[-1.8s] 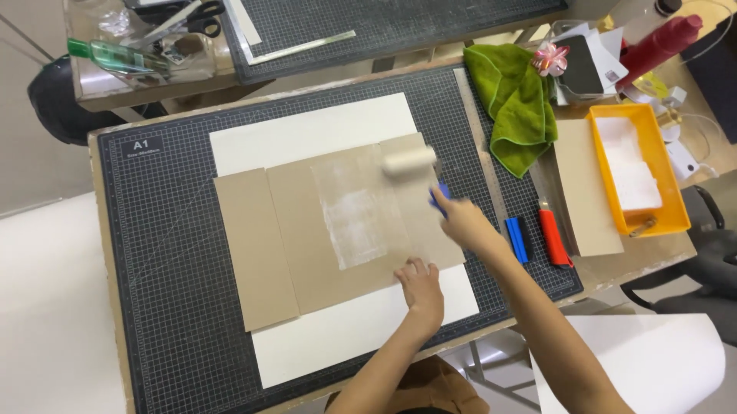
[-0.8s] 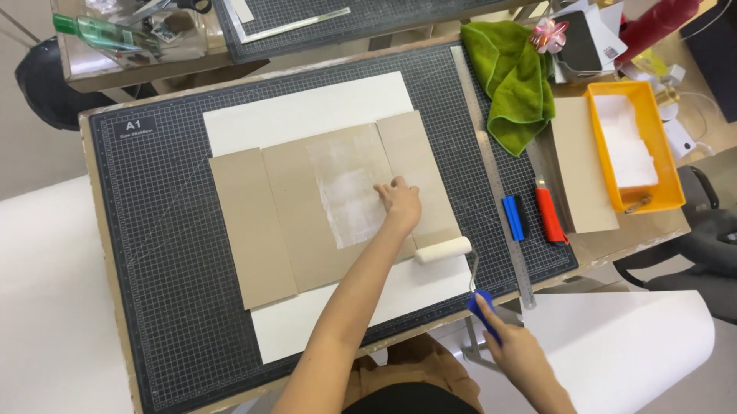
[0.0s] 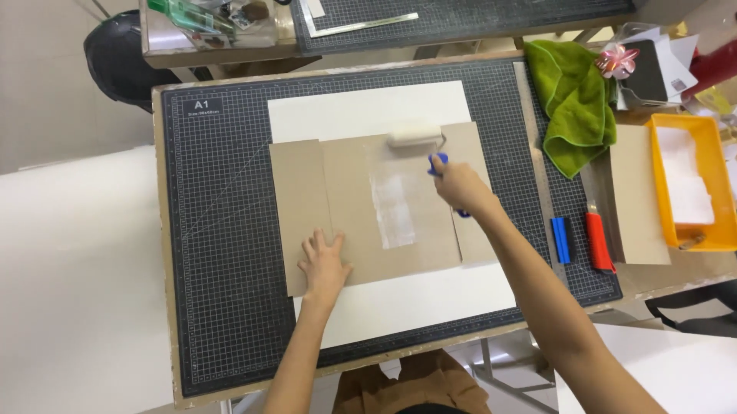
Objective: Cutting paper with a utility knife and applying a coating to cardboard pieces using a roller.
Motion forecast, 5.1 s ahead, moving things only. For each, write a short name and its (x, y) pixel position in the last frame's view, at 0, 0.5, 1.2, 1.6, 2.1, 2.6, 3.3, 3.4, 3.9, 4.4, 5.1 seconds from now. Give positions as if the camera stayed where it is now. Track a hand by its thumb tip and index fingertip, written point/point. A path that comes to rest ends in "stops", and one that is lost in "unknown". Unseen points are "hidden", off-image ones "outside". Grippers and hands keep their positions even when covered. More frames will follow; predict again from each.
paint roller with blue handle: (436, 161) (422, 212) (375, 193) (359, 174) (353, 201) (354, 236) (326, 229) (323, 219) (302, 170) (316, 223) (334, 321)
left hand: (349, 266)/(342, 234) (345, 268)/(340, 236) (343, 263)/(335, 232) (348, 267)/(333, 238) (353, 272)/(323, 243) (352, 271)/(321, 240) (337, 259)/(321, 238) (346, 262)/(325, 239) (355, 271)/(327, 245) (295, 264)/(294, 247) (327, 202)/(346, 201)
right hand: (438, 180)/(433, 163) (422, 240)/(416, 213) (374, 224)/(370, 195) (362, 209)/(356, 182) (354, 236)/(350, 208) (348, 256)/(345, 229) (324, 256)/(320, 224) (321, 239)/(315, 211) (307, 204)/(298, 176) (316, 257)/(308, 224) (339, 372)/(324, 319)

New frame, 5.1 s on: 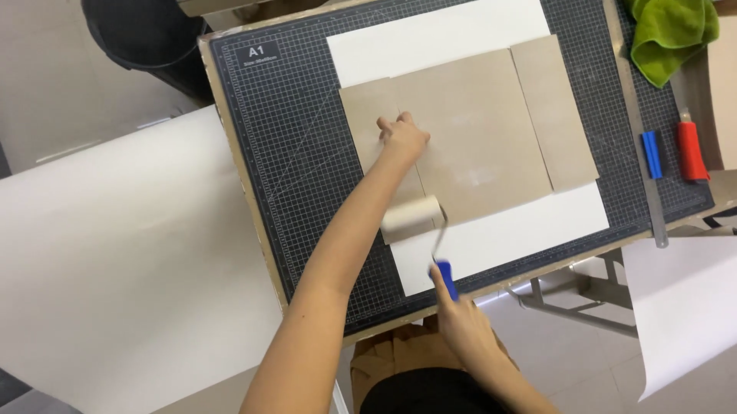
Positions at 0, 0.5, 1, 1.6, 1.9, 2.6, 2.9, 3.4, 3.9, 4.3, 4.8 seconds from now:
paint roller with blue handle: (440, 265) (446, 281) (426, 234) (432, 247) (435, 250) (402, 144) (450, 208) (417, 178) (396, 176) (397, 157) (380, 119)
left hand: (407, 145)/(421, 143) (407, 147)/(422, 144) (410, 141)/(421, 140) (411, 141)/(421, 139) (402, 138)/(418, 119) (432, 258)/(440, 230) (431, 256)/(439, 228) (434, 254)/(442, 226) (438, 251)/(435, 226) (434, 254)/(441, 222) (435, 253)/(441, 222)
right hand: (453, 311)/(431, 264) (456, 330)/(439, 282) (435, 288)/(420, 245) (435, 290)/(423, 250) (433, 287)/(422, 250) (404, 176)/(391, 144) (467, 251)/(468, 206) (436, 233)/(439, 183) (405, 209)/(404, 178) (406, 184)/(400, 158) (397, 149)/(385, 128)

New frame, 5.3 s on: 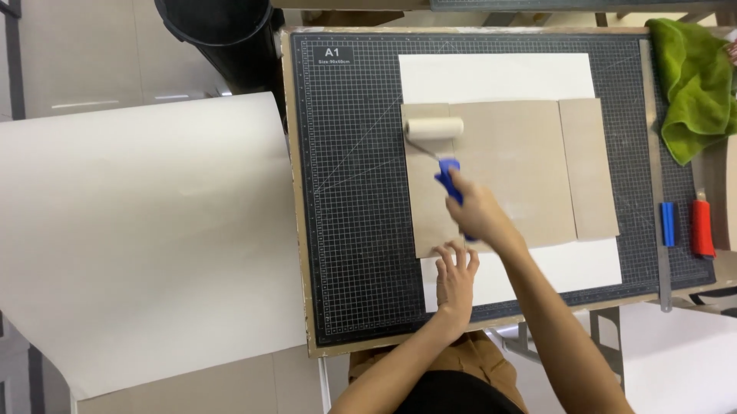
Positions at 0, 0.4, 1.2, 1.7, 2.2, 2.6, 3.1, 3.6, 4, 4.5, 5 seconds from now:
paint roller with blue handle: (447, 167) (446, 158) (462, 294) (461, 292) (591, 282) (514, 233) (566, 224) (568, 225) (570, 224) (619, 262) (509, 302)
left hand: (456, 278)/(469, 256) (451, 278)/(468, 255) (445, 182)/(462, 173) (448, 183)/(460, 177) (450, 171)/(460, 177) (455, 175)/(454, 167) (457, 175)/(461, 175) (454, 174)/(463, 176) (454, 171)/(463, 175) (458, 169)/(464, 171) (444, 179)/(442, 168)
right hand: (445, 203)/(444, 173) (444, 198)/(444, 171) (463, 335)/(465, 291) (462, 341)/(464, 297) (625, 338)/(601, 301) (542, 243)/(512, 231) (596, 237)/(565, 225) (604, 235)/(572, 224) (598, 233)/(568, 224) (646, 279)/(617, 252) (507, 321)/(504, 289)

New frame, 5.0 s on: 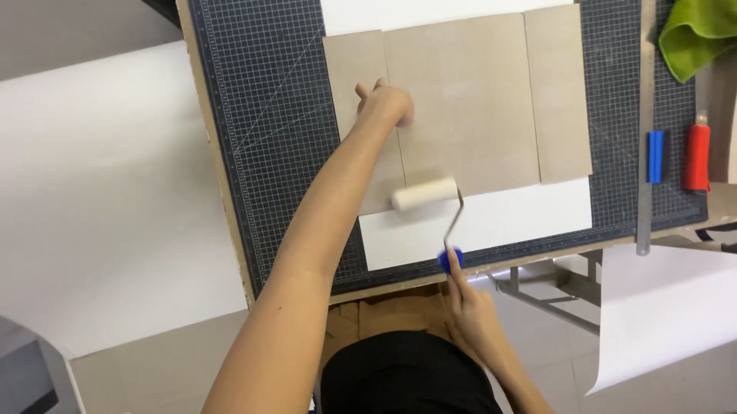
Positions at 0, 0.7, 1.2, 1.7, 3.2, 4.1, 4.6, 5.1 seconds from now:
paint roller with blue handle: (450, 254) (439, 226) (406, 101) (407, 145) (408, 253) (446, 92) (479, 112) (538, 207)
left hand: (389, 122)/(392, 108) (376, 148)/(375, 142) (407, 220)/(414, 197) (406, 228)/(413, 200) (366, 151)/(388, 128) (396, 158)/(399, 116) (401, 174)/(402, 120) (395, 175)/(399, 122)
right hand: (446, 274)/(447, 241) (436, 246)/(435, 216) (404, 128)/(404, 101) (398, 159)/(400, 137) (406, 281)/(408, 244) (439, 114)/(439, 89) (479, 140)/(473, 108) (538, 229)/(530, 202)

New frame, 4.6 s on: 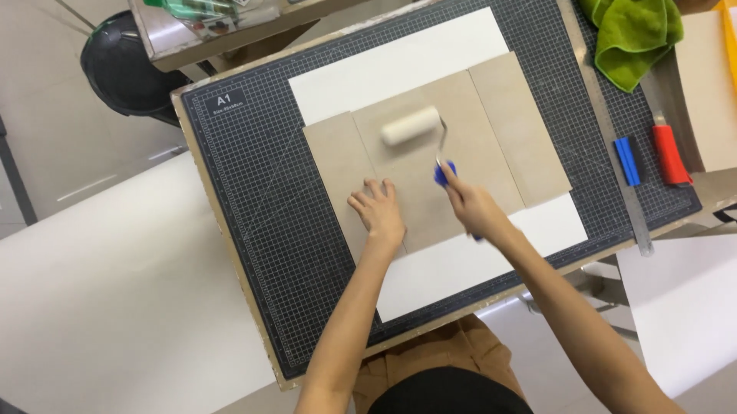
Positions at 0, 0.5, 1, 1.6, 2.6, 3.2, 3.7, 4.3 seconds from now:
paint roller with blue handle: (443, 169) (518, 242) (475, 99) (578, 246) (525, 128) (590, 266) (591, 239) (594, 243)
left hand: (395, 228)/(386, 181) (389, 230)/(383, 183) (397, 234)/(381, 182) (396, 233)/(377, 180) (394, 234)/(382, 183) (500, 146)/(504, 141) stops
right hand: (449, 193)/(439, 165) (521, 263)/(510, 237) (480, 114)/(472, 99) (590, 265)/(575, 236) (529, 154)/(520, 132) (604, 285)/(591, 254) (598, 258)/(586, 232) (600, 263)/(589, 235)

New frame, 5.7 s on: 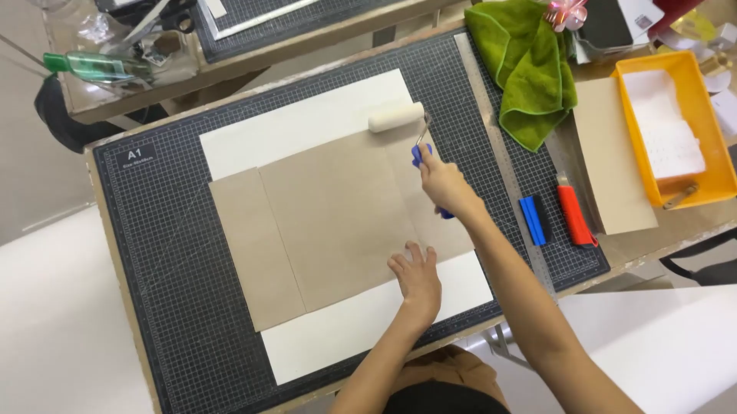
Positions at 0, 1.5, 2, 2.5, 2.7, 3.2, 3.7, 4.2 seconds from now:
paint roller with blue handle: (420, 152) (467, 227) (445, 239) (503, 237) (653, 201) (689, 207) stops
narrow cardboard strip: (421, 197) (421, 197) (421, 197) (421, 197) (421, 197) (421, 197) (428, 182) (441, 174)
left hand: (421, 273)/(427, 252) (301, 259)/(323, 242) (298, 248)/(323, 243) (301, 248)/(321, 244) (302, 248)/(320, 241) (339, 264)/(345, 237) (391, 265)/(400, 242) (415, 247)/(409, 233)
right hand: (421, 171)/(420, 155) (491, 241)/(456, 231) (462, 251)/(429, 244) (536, 245)/(503, 228) (666, 230)/(672, 188) (616, 201)/(626, 181) (459, 176)/(456, 178) (475, 179)/(467, 183)

